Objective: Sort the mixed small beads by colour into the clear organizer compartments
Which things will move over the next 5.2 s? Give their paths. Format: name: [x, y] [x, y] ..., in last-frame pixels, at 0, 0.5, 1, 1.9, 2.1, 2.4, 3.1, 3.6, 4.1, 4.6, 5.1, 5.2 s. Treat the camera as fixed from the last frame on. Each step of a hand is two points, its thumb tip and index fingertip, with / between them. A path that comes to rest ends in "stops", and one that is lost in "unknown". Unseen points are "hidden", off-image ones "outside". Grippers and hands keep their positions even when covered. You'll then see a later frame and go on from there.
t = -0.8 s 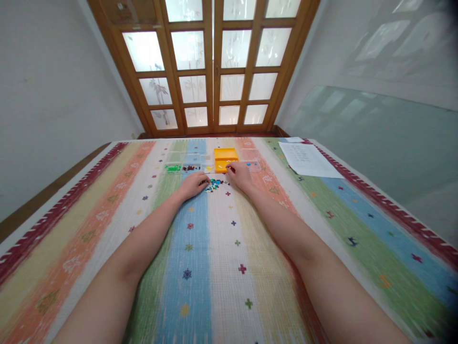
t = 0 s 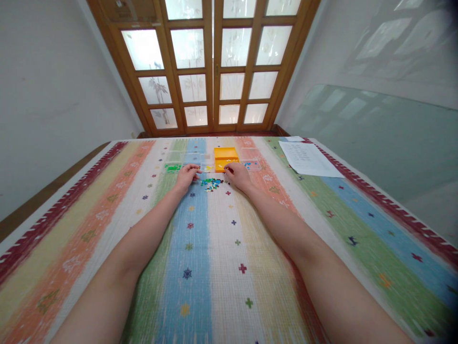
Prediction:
green bead: hidden hidden hidden hidden hidden [204, 179] [201, 175] [174, 164] hidden hidden hidden hidden
green bead: hidden hidden hidden hidden hidden hidden hidden hidden hidden [203, 183] [185, 165] [173, 162]
left hand: [198, 170]/[199, 169] [203, 168]/[203, 164] [203, 172]/[205, 165] [202, 182]/[207, 181] [202, 182]/[206, 181] [203, 181]/[206, 181] [201, 178]/[203, 178] [174, 166]/[176, 165] [187, 170]/[190, 169] [204, 185]/[205, 185] [184, 168]/[186, 167] [173, 165]/[175, 162]

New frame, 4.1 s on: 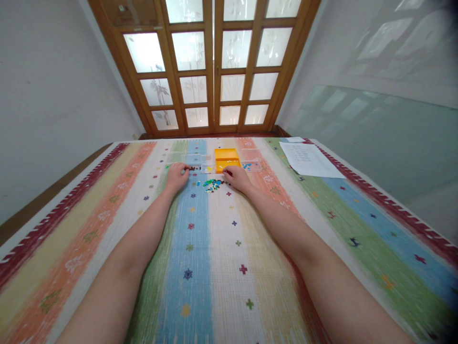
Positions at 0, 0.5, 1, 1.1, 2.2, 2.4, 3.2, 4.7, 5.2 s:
green bead: hidden [204, 184] [186, 166] [174, 163] hidden hidden hidden hidden hidden
left hand: [188, 171]/[191, 170] [205, 186]/[205, 186] [185, 169]/[187, 168] [174, 166]/[176, 163] [199, 185]/[198, 183] [199, 183]/[198, 183] [211, 177]/[210, 176] [197, 176]/[198, 176] [199, 177]/[200, 178]
right hand: [225, 173]/[222, 175] [225, 174]/[222, 175] [225, 174]/[222, 175] [225, 174]/[222, 175] [224, 174]/[222, 175] [224, 174]/[222, 176] [214, 179]/[213, 177] [211, 182]/[208, 180] [205, 189]/[202, 187]

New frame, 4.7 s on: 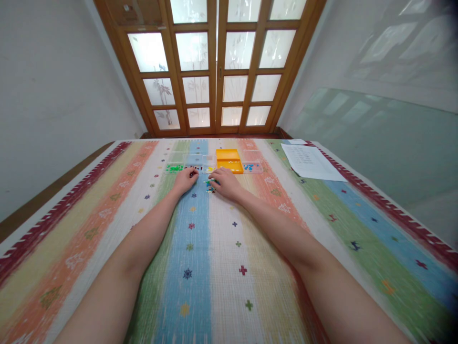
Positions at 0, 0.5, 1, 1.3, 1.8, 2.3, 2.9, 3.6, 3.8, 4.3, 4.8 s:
green bead: hidden hidden hidden hidden hidden hidden hidden hidden [210, 177] [204, 175] [200, 182]
left hand: [198, 176]/[200, 176] [200, 177]/[201, 178] [200, 177]/[201, 178] [202, 179]/[204, 180] [208, 185]/[208, 185] [212, 184]/[215, 182] [210, 183]/[212, 183] [209, 180]/[212, 179] [208, 178]/[211, 178] [202, 176]/[205, 177] [199, 188]/[201, 185]
right hand: [212, 182]/[210, 180] [206, 189]/[203, 187] [223, 168]/[219, 166] [231, 165]/[228, 163] [217, 178]/[215, 178] stops

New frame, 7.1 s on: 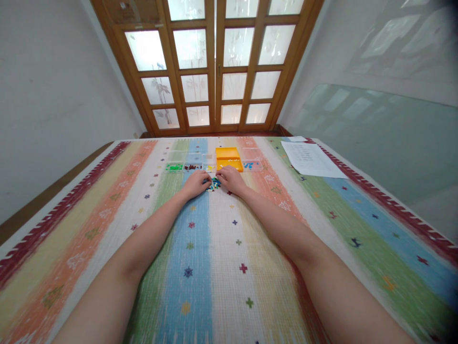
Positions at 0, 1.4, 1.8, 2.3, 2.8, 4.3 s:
green bead: [210, 182] [172, 164] hidden hidden hidden hidden
blue bead: hidden hidden [219, 179] [219, 179] [237, 162] [243, 159]
left hand: [210, 183]/[212, 185] [171, 167]/[172, 163] [174, 166]/[176, 163] [195, 173]/[199, 173] [201, 178]/[204, 179] [205, 184]/[212, 187]
right hand: [217, 176]/[217, 178] [221, 182]/[220, 182] [221, 182]/[219, 183] [220, 180]/[219, 181] [238, 162]/[237, 164] [245, 161]/[242, 161]

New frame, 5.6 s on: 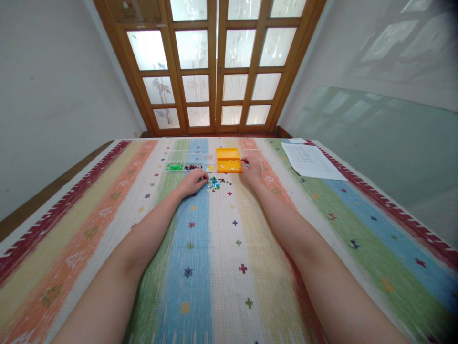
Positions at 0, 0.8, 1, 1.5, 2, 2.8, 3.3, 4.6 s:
dark brown bead: [208, 179] [186, 164] [188, 164] [189, 164] hidden hidden hidden hidden
dark brown bead: hidden hidden hidden hidden hidden [214, 182] [192, 166] hidden
left hand: [206, 181]/[208, 182] [185, 166]/[187, 164] [185, 167]/[189, 163] [189, 167]/[192, 163] [214, 190]/[215, 191] [212, 185]/[216, 185] [193, 167]/[194, 167] [190, 169]/[193, 167]
right hand: [244, 163]/[241, 162] [242, 164]/[239, 164] [241, 163]/[238, 164] [240, 164]/[237, 164] [240, 164]/[237, 165] [240, 164]/[237, 164] [240, 165]/[236, 165] [206, 192]/[206, 192]

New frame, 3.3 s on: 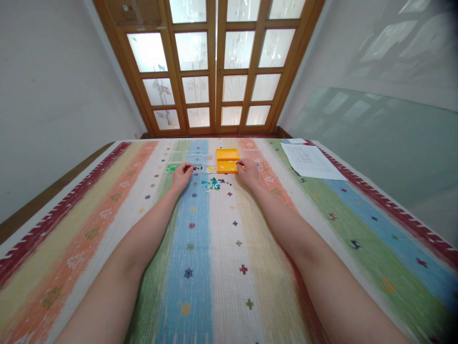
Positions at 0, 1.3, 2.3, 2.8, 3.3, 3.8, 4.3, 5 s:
green bead: hidden hidden hidden hidden [203, 179] [196, 171] [172, 165] hidden
left hand: [193, 168]/[194, 168] [190, 170]/[194, 168] [200, 183]/[205, 182] [200, 182]/[205, 182] [202, 182]/[204, 182] [195, 173]/[196, 173] [171, 166]/[171, 166] [210, 183]/[216, 182]
right hand: [240, 166]/[236, 165] [206, 193]/[206, 193] [237, 165]/[237, 167] [229, 169]/[229, 171] stops

